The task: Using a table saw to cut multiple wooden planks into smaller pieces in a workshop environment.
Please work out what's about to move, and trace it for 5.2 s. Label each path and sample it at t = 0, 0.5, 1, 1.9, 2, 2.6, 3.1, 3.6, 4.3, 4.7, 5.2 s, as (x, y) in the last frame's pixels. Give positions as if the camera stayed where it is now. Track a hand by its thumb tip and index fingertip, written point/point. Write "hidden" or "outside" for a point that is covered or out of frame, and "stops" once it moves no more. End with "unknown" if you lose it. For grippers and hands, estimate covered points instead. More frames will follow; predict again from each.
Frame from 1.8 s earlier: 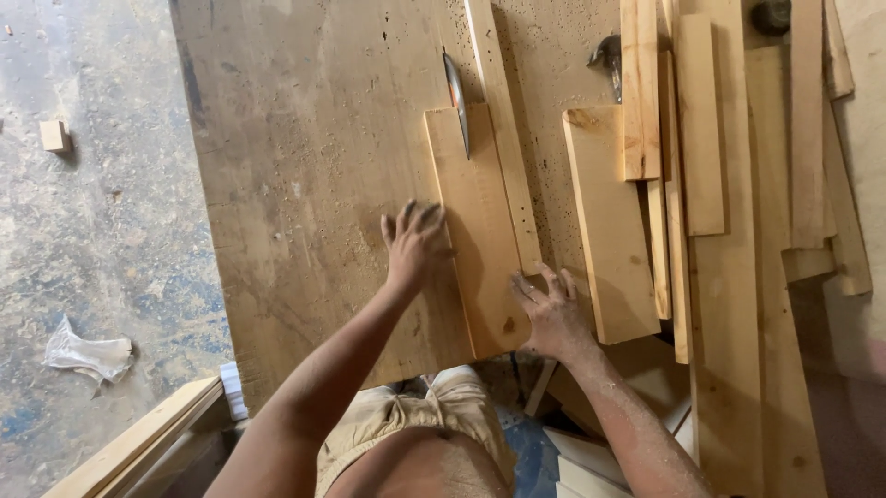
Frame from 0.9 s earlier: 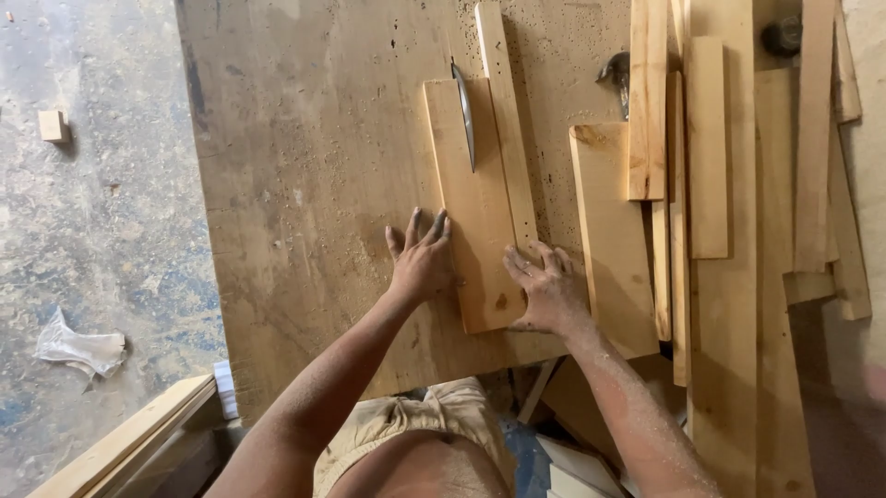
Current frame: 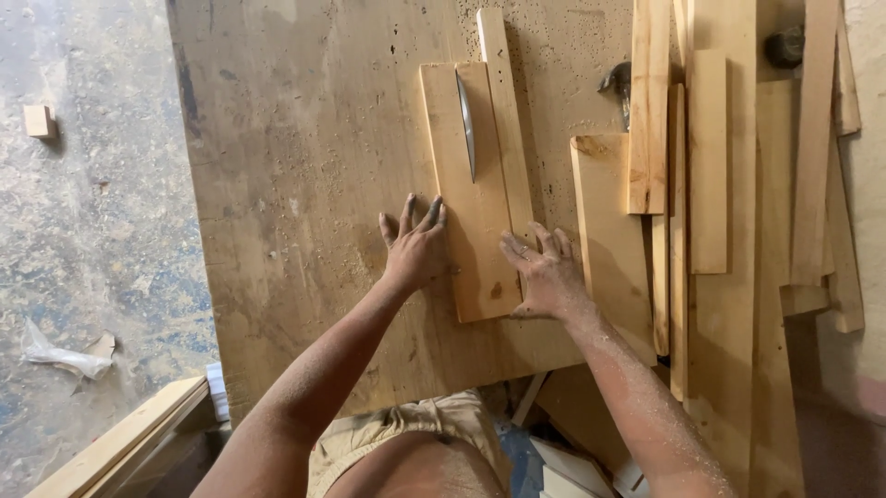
short wooden plank, cut down to a strip: (472, 194) (468, 174) (466, 158) (460, 120) (458, 114) (456, 95) (454, 82) (451, 70) (464, 31) outside outside
narrow pale wooden strip: hidden hidden hidden hidden hidden hidden hidden hidden (418, 30) (401, 3) (362, 34)
left hand: (455, 273)/(443, 209) (455, 254)/(453, 224) (460, 296)/(451, 213) (454, 256)/(445, 174) (455, 253)/(444, 169) (448, 236)/(441, 155) (445, 224)/(439, 140) (444, 209)/(438, 124) (407, 145)/(399, 101) (402, 133)/(377, 98) (366, 173)/(325, 140)
right hand: (517, 318)/(503, 245) (514, 300)/(501, 227) (513, 285)/(499, 213) (509, 250)/(497, 182) (510, 246)/(499, 181) (503, 232)/(501, 174) (500, 220)/(501, 162) (498, 205)/(495, 143) (505, 163)/(485, 99) (501, 137)/(481, 72) (491, 119)/(476, 47)

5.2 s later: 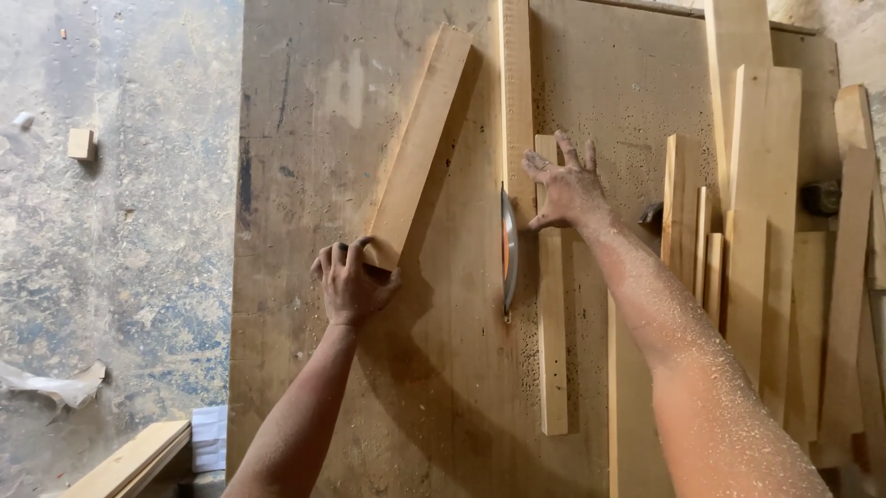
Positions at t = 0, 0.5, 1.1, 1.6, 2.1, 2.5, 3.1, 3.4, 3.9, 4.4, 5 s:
short wooden plank, cut down to a strip: (516, 107) (515, 101) (513, 69) (530, 43) (748, 299) stops
narrow pale wooden strip: (418, 145) (418, 147) (416, 146) (415, 144) (407, 143) (360, 237) (758, 316) (786, 330) stops
short knotty wooden plank: (633, 415) (633, 415) (633, 415) (633, 415) (633, 415) (633, 415) (633, 415) (633, 415) (682, 416) outside (504, 466)
left hand: (400, 274)/(366, 241) (400, 271)/(364, 239) (398, 269)/(362, 237) (390, 272)/(360, 235) (385, 251)/(353, 235) (322, 373)/(319, 388) outside/(343, 467) outside/(337, 475) outside/(371, 476) outside/(448, 446) (479, 470)/(472, 406)
right hand: (528, 232)/(523, 164) (524, 221)/(524, 151) (518, 183)/(519, 111) (542, 95)/(555, 78) (801, 334)/(839, 325) outside/(534, 494) (674, 418)/(773, 414) (608, 439)/(667, 430) (690, 473)/(699, 465) outside outside

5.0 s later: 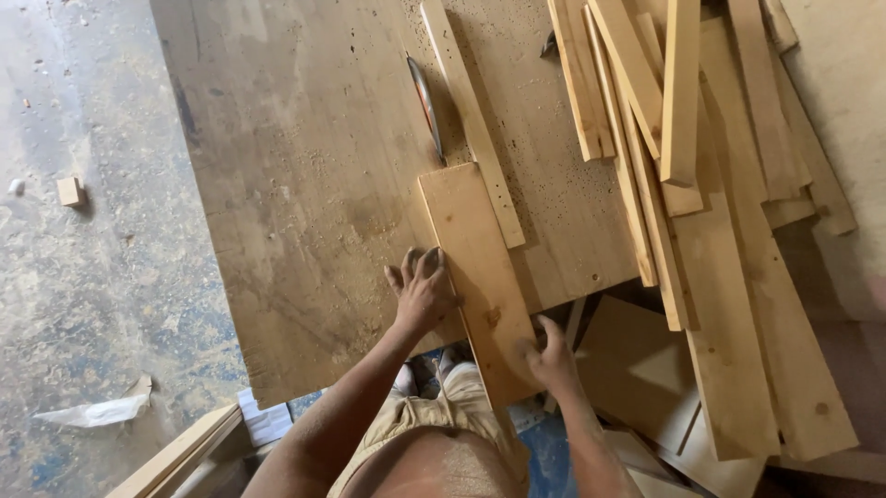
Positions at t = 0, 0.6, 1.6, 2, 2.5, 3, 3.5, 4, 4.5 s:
short knotty wooden plank: (482, 284) (482, 271) (470, 235) (464, 211) (460, 197) (454, 176) (452, 169) (448, 153) (443, 139)
left hand: (466, 301)/(445, 250) (465, 297)/(442, 238) (452, 259)/(433, 201) (445, 235)/(430, 190) (466, 273)/(444, 222) (460, 249)/(434, 200) (459, 241)/(431, 193) (451, 225)/(428, 179) (444, 215)/(423, 167)
right hand: (515, 341)/(529, 314) (533, 386)/(515, 313) (528, 337)/(507, 279) (519, 311)/(499, 251) (514, 300)/(494, 236) (503, 280)/(485, 214) (504, 278)/(485, 201) (499, 258)/(479, 185) (497, 242)/(477, 173)

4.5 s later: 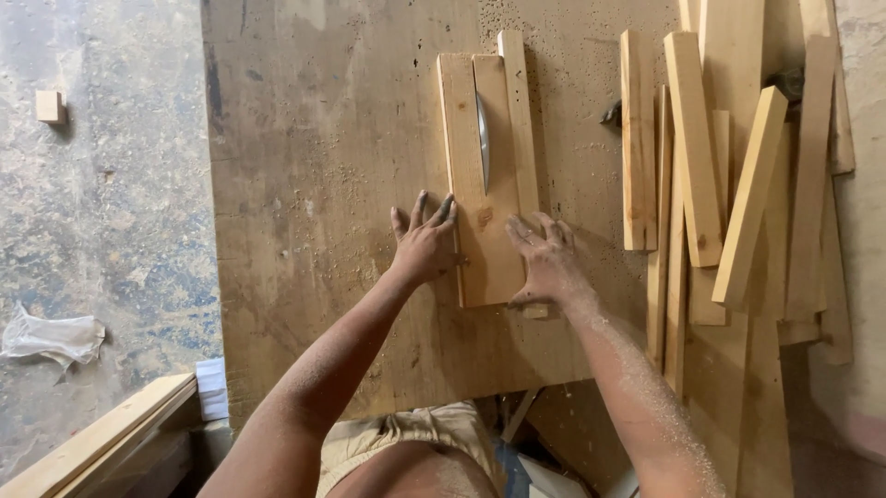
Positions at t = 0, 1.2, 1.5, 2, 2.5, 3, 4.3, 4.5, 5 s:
short knotty wooden plank: (482, 181) (481, 161) (483, 155) (478, 148) (477, 135) (478, 119) (477, 83) (476, 78) (494, 64)
left hand: (465, 264)/(455, 207) (464, 238)/(457, 196) (464, 234)/(457, 193) (463, 277)/(457, 207) (464, 264)/(456, 192) (464, 250)/(455, 178) (457, 211)/(451, 141) (459, 209)/(453, 136) (416, 132)/(412, 97)
right hand: (513, 307)/(510, 229) (510, 286)/(508, 207) (511, 283)/(509, 201) (510, 277)/(510, 196) (508, 261)/(509, 191) (506, 249)/(506, 176) (504, 208)/(502, 134) (507, 203)/(502, 130) (513, 187)/(502, 114)

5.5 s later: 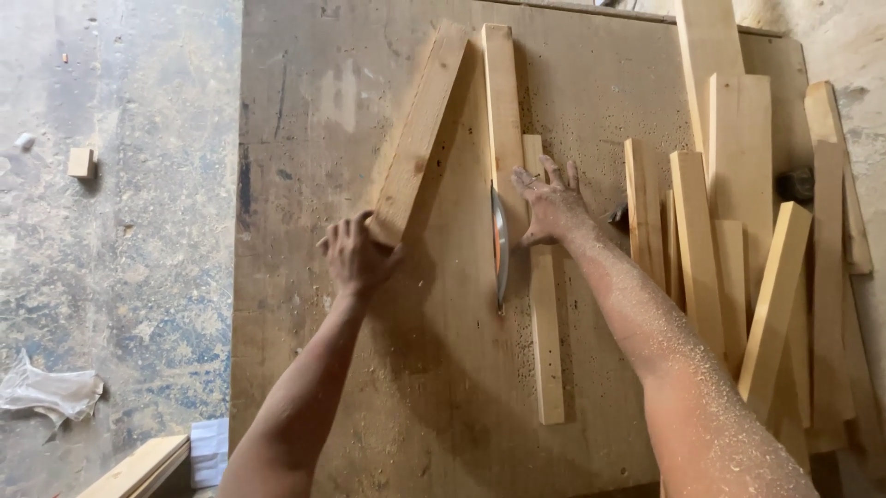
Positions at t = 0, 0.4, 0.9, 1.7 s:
short knotty wooden plank: (505, 136) (502, 108) (498, 58) (617, 260)
left hand: (406, 248)/(370, 212) (391, 262)/(355, 224) (393, 259)/(359, 224) (379, 247)/(348, 226)
right hand: (524, 244)/(514, 179) (519, 220)/(513, 151) (499, 161)/(509, 98) (624, 321)/(641, 297)

